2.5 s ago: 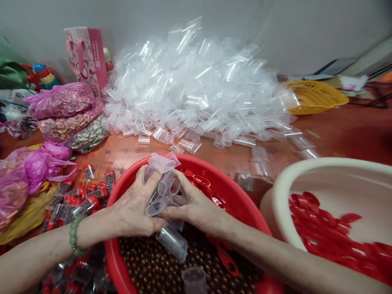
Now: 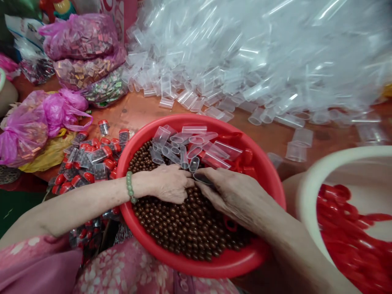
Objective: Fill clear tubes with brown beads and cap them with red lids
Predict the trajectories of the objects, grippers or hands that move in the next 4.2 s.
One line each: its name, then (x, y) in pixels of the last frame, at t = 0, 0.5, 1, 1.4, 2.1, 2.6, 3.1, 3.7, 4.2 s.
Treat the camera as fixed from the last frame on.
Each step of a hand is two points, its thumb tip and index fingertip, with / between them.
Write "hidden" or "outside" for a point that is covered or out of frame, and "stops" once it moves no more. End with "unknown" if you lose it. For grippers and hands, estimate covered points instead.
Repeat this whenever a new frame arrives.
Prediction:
clear oval tube: (203, 180) (197, 186) (198, 183) (181, 181) (181, 191) (179, 196) (179, 189) (169, 197) (166, 184)
red oval lid: hidden hidden hidden hidden hidden hidden hidden (223, 173) (221, 197)
left hand: (183, 192)/(185, 192) (172, 191)/(186, 195) (161, 178)/(183, 178) (160, 178)/(180, 176) (182, 196)/(194, 179) (181, 199)/(190, 194) (189, 198)/(196, 189) (197, 209)/(189, 204) (190, 197)/(185, 181)
right hand: (200, 182)/(195, 182) (193, 194)/(178, 183) (205, 187)/(197, 184) (187, 196)/(171, 192) (183, 201)/(171, 196) (253, 191)/(242, 180) (228, 178)/(228, 171) (221, 171)/(225, 167) (216, 203)/(212, 185)

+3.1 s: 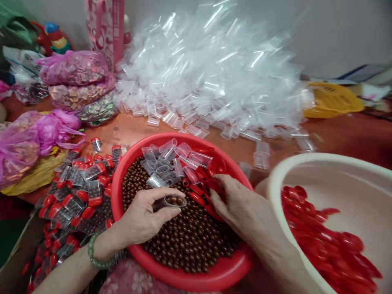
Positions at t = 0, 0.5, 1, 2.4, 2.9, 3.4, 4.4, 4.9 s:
clear oval tube: (172, 202) (164, 210) (160, 197) (176, 221) (167, 215) (167, 219) (158, 223) (77, 266)
red oval lid: hidden (208, 184) (208, 206) (189, 214) (190, 207) (171, 210) (160, 214) (79, 257)
left hand: (181, 209)/(187, 201) (189, 218)/(182, 215) (182, 208)/(177, 193) (190, 231)/(202, 221) (178, 226)/(183, 217) (180, 229)/(182, 231) (179, 230)/(183, 235) (81, 261)/(90, 245)
right hand: (213, 188)/(212, 182) (206, 183)/(209, 179) (205, 212)/(200, 196) (193, 220)/(189, 215) (193, 214)/(192, 205) (177, 216)/(172, 212) (154, 235)/(154, 209) (203, 186)/(199, 182)

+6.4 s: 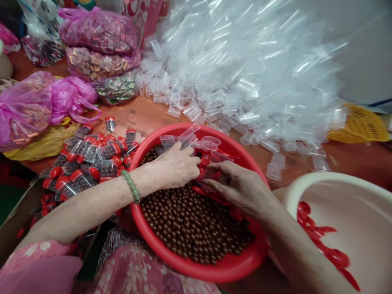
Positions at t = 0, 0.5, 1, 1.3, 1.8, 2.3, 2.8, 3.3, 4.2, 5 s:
clear oval tube: (211, 173) (212, 181) (206, 190) (192, 193) (189, 192) (176, 186) (184, 191) (179, 185) (179, 193) (184, 204)
red oval lid: hidden hidden hidden hidden hidden hidden hidden (212, 182) (225, 179) (195, 191)
left hand: (191, 174)/(187, 175) (190, 175)/(188, 173) (202, 193)/(197, 198) (176, 195)/(183, 196) (170, 184)/(173, 186) (157, 192)/(171, 188) (181, 201)/(192, 173) (181, 193)/(191, 186) (202, 204)/(194, 193) (200, 212)/(202, 215)
right hand: (203, 178)/(202, 170) (199, 183)/(201, 183) (202, 196)/(197, 189) (186, 199)/(181, 181) (200, 195)/(187, 195) (181, 200)/(162, 194) (183, 200)/(172, 195) (211, 183)/(199, 183) (230, 179)/(230, 174) (198, 194)/(185, 183)

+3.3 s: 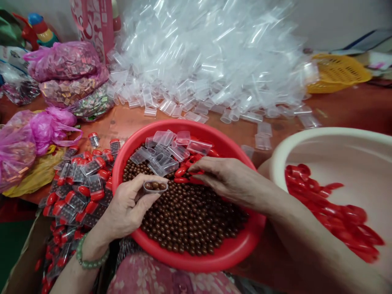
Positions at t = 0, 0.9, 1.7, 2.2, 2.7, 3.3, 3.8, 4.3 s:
clear oval tube: (156, 186) (157, 194) (166, 203) (163, 200) (160, 197) (159, 200) stops
red oval lid: (195, 173) (188, 171) (171, 188) (167, 192) (178, 188) (161, 191) stops
left hand: (158, 194)/(167, 184) (174, 200)/(171, 190) (180, 208)/(185, 209) (176, 208)/(177, 207) (178, 201)/(174, 198) (181, 208)/(176, 209) (172, 204)/(169, 215) (174, 205)/(170, 214)
right hand: (194, 175)/(184, 177) (191, 171)/(193, 165) (175, 191)/(160, 183) (176, 194)/(155, 187) (180, 192)/(164, 183) (165, 194)/(154, 188) (160, 209)/(157, 184) (160, 201)/(156, 188)

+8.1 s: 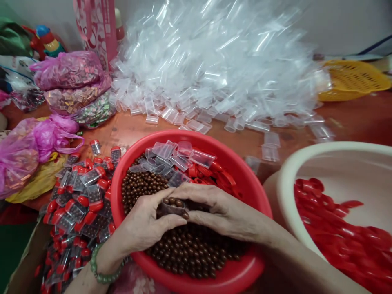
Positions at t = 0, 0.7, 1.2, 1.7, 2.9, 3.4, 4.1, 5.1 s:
clear oval tube: (173, 207) (156, 200) (169, 207) (172, 228) (151, 217) (160, 217) (151, 211) (167, 225)
red oval lid: hidden hidden (199, 184) (200, 185) (194, 222) (192, 215) (171, 214) (177, 220)
left hand: (187, 220)/(189, 192) (169, 207)/(172, 201) (184, 217)/(186, 216) (188, 237)/(192, 233) (176, 224)/(175, 208) (177, 222)/(178, 205) (169, 211)/(169, 200) (179, 227)/(173, 204)
right hand: (183, 211)/(164, 204) (186, 222)/(180, 224) (201, 188)/(200, 189) (206, 189)/(207, 190) (199, 229)/(195, 218) (196, 213)/(195, 207) (197, 237)/(181, 233) (180, 226)/(173, 224)

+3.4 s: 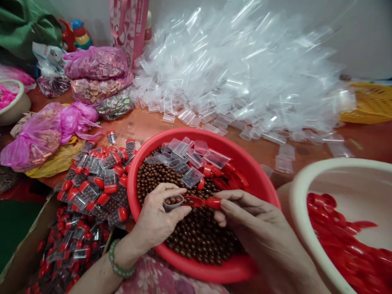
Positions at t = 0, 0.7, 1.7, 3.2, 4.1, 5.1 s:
clear oval tube: (173, 203) (165, 196) (180, 210) (187, 226) (190, 229) hidden
red oval lid: (207, 203) (188, 197) (192, 205) (185, 216) (189, 217) hidden
left hand: (191, 208)/(192, 193) (186, 195)/(183, 189) (193, 212)/(188, 192) (211, 244)/(200, 242) (187, 214)/(195, 215) unknown
right hand: (213, 199)/(209, 196) (211, 221)/(199, 212) (194, 211)/(189, 207) (192, 226)/(180, 218) (183, 232)/(178, 205) (189, 184)/(187, 179)

